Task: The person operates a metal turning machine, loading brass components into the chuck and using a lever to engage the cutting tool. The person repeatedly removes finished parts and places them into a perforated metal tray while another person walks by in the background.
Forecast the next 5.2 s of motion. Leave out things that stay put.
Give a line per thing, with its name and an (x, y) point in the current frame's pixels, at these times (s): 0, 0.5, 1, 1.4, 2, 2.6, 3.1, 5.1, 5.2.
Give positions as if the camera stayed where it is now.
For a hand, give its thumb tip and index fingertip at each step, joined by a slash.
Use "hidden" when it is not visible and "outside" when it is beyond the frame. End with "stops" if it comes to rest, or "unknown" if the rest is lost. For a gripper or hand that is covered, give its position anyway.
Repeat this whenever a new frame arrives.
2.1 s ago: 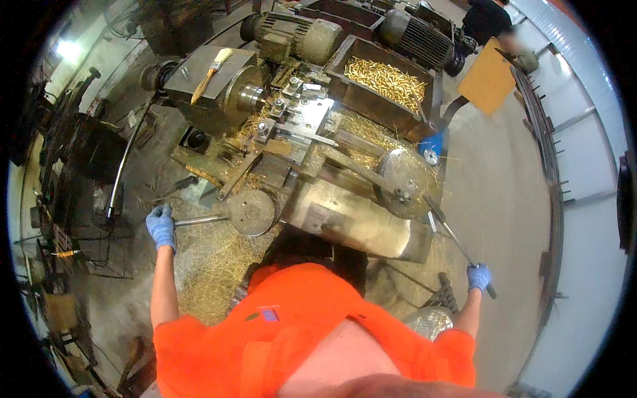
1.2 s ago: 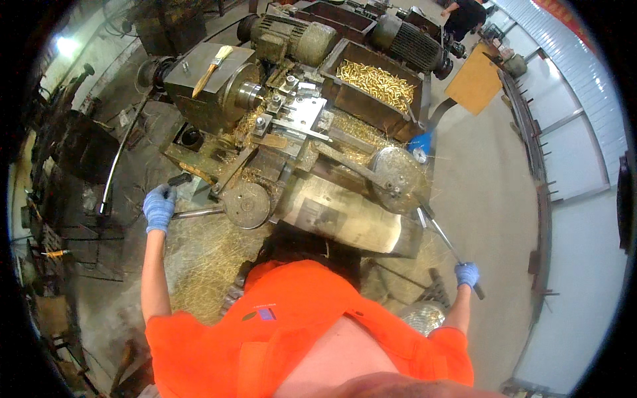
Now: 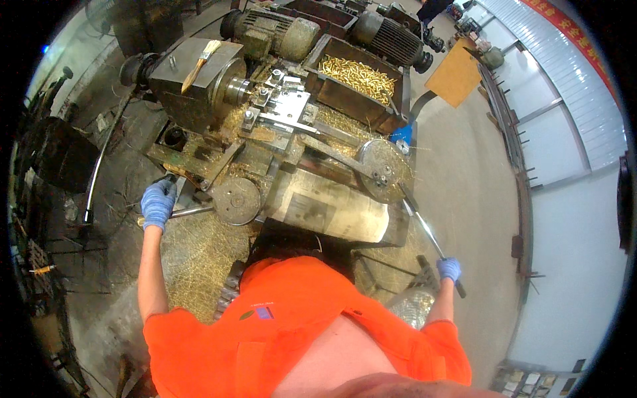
long steel feed lever with flat end: (432, 239) (431, 242) (430, 245) (427, 249) (434, 226) (433, 184) (436, 206) (436, 230) (436, 230)
short chrome lever with brass tip: (181, 214) (181, 214) (181, 214) (181, 214) (172, 217) (189, 246) (197, 256) (210, 237) (211, 235)
left hand: (173, 186)/(168, 184) (173, 185)/(168, 183) (172, 184)/(168, 182) (171, 184)/(167, 184) (150, 202)/(149, 205) (166, 243)/(166, 255) (176, 262)/(180, 274) (219, 242)/(208, 241) (220, 239)/(210, 239)
right hand: (441, 262)/(445, 265) (438, 266)/(443, 268) (435, 270)/(439, 274) (430, 270)/(436, 276) (431, 225)/(440, 218) (437, 187)/(440, 183) (437, 207)/(441, 209) (448, 257)/(454, 260) (449, 257)/(455, 262)

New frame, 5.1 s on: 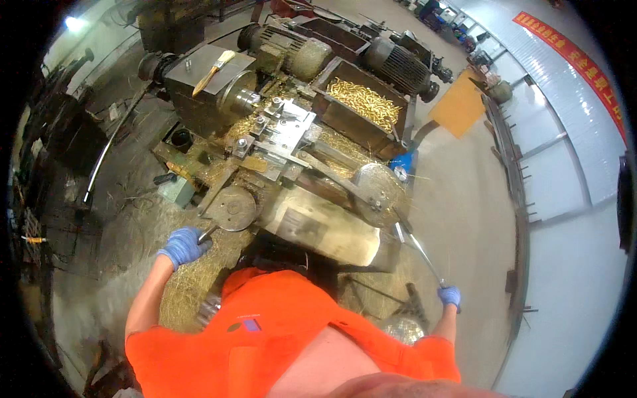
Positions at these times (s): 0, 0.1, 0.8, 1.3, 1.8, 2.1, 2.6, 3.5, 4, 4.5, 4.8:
long steel feed lever with flat end: (428, 261) (428, 261) (425, 266) (425, 268) (422, 271) (417, 275) (422, 258) (428, 241) (410, 263) (435, 216) (439, 213)
short chrome lever with brass tip: (202, 238) (203, 236) (205, 235) (206, 234) (206, 234) (207, 233) (195, 243) (188, 181) (186, 178) (195, 183) (198, 183)
left hand: (210, 245)/(200, 242) (211, 242)/(201, 241) (210, 241)/(202, 240) (210, 241)/(202, 241) (210, 242)/(203, 242) (211, 241)/(206, 241) (184, 253)/(183, 256) (171, 138)/(170, 146) (172, 134)/(169, 139) (181, 140)/(179, 149) (166, 172)/(162, 166)
right hand: (438, 288)/(444, 292) (439, 289)/(445, 294) (435, 297)/(442, 300) (432, 300)/(440, 304) (429, 303)/(437, 307) (422, 310)/(429, 313) (417, 259)/(423, 260) (425, 244)/(430, 245) (404, 264)/(411, 271) (424, 218)/(436, 213) (404, 243)/(418, 235)

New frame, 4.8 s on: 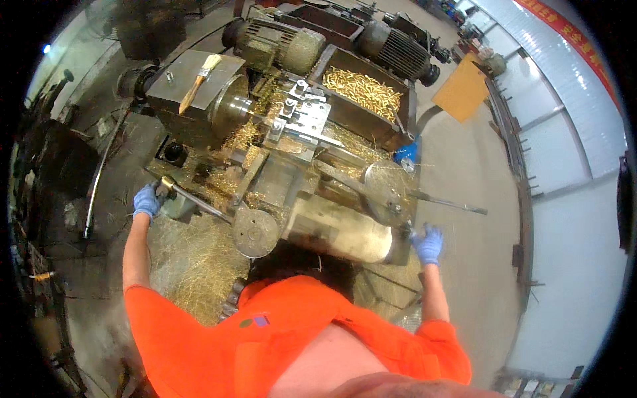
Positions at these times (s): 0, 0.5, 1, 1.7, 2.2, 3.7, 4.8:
long curved chrome collet lever: (102, 166) (102, 166) (103, 169) (110, 160) (126, 169) (126, 179) (126, 179)
small black switch handle: (157, 191) (169, 200) hidden hidden hidden hidden hidden
wooden-handled paintbrush: (200, 81) (200, 81) (200, 81) (200, 81) (200, 81) (268, 82) (211, 77)
small brass component: (256, 114) (256, 114) (256, 114) (253, 113) (330, 110) (371, 228) hidden
left hand: (163, 190)/(157, 184) (175, 201)/(169, 195) (106, 190)/(99, 180) (101, 219)/(95, 222) (132, 216)/(119, 215) (275, 80)/(270, 81) (187, 96)/(181, 85)
right hand: (415, 233)/(428, 224) (408, 244)/(415, 242) (363, 147)/(372, 141) (245, 127)/(260, 118) (322, 109)/(342, 112) (368, 232)/(376, 225) (222, 392)/(224, 355)

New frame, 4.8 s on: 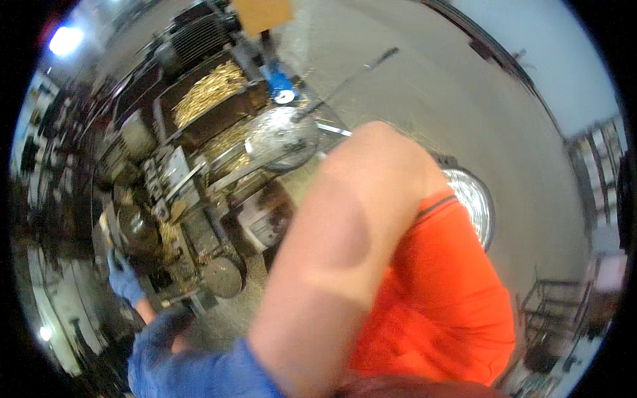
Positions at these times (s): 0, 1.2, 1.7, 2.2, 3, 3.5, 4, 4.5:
left hand: (116, 249)/(109, 247) (115, 263)/(110, 260) (128, 260)/(123, 255) (178, 239)/(175, 228) (176, 261)/(173, 252) (184, 259)/(181, 252) (193, 258)/(192, 250) (255, 210)/(258, 209)
right hand: outside/(198, 388) (434, 258)/(436, 251) (433, 251)/(440, 248) (389, 194)/(395, 187) (320, 152)/(327, 145) (323, 149)/(325, 144) (335, 144)/(342, 138) (278, 241)/(264, 216)

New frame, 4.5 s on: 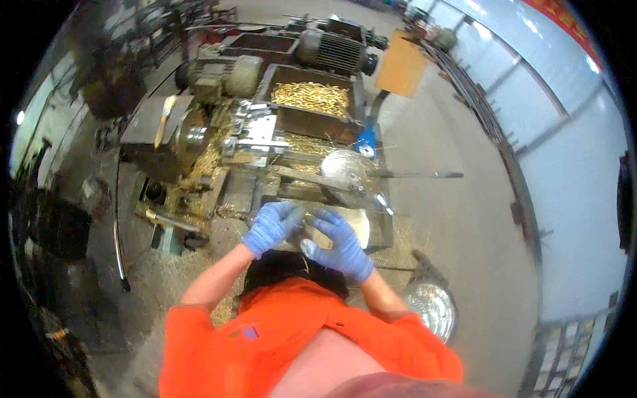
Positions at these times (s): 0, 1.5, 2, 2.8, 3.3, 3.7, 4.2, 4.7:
long steel feed lever with flat end: (418, 175) (418, 175) (418, 175) (415, 175) (422, 194) (425, 228) (423, 235) (421, 237)
long curved chrome collet lever: (116, 219) (117, 218) (92, 207) (93, 221) stops
small brass component: (307, 216) (211, 142) stops
left hand: (302, 211)/(300, 213) (129, 264)/(123, 263) (84, 246)/(84, 243) (153, 236)/(150, 233) (151, 207)/(152, 214) (146, 193)/(146, 198) stops
right hand: (306, 246)/(310, 220) (208, 159)/(223, 146) (204, 154)/(225, 146) (389, 180)/(397, 175) (412, 200)/(420, 195) (428, 241)/(435, 242) (433, 254)/(440, 258) (429, 258)/(436, 261)

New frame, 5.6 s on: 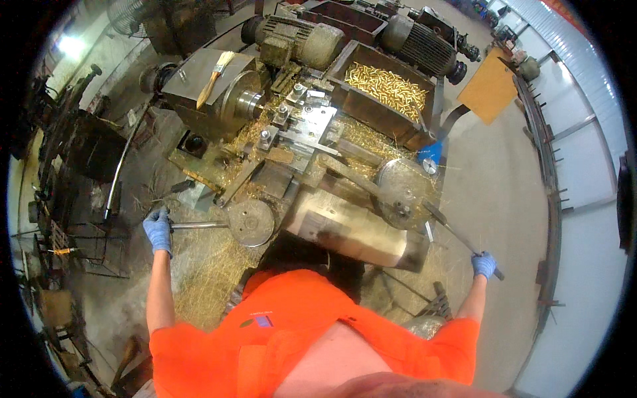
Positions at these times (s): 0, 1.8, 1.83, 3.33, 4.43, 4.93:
long steel feed lever with flat end: (464, 241) (459, 259) (459, 259) (454, 268) (448, 277) (471, 235)
left hand: (164, 205)/(167, 211) (196, 190)/(192, 192) (196, 190)/(192, 192) (196, 189)/(191, 190) (191, 191)/(188, 190) (173, 209)/(169, 211)
right hand: (475, 257)/(482, 257) (467, 283)/(471, 286) (467, 283)/(471, 287) (458, 299)/(462, 301) (443, 293)/(452, 293) (461, 227)/(468, 223)

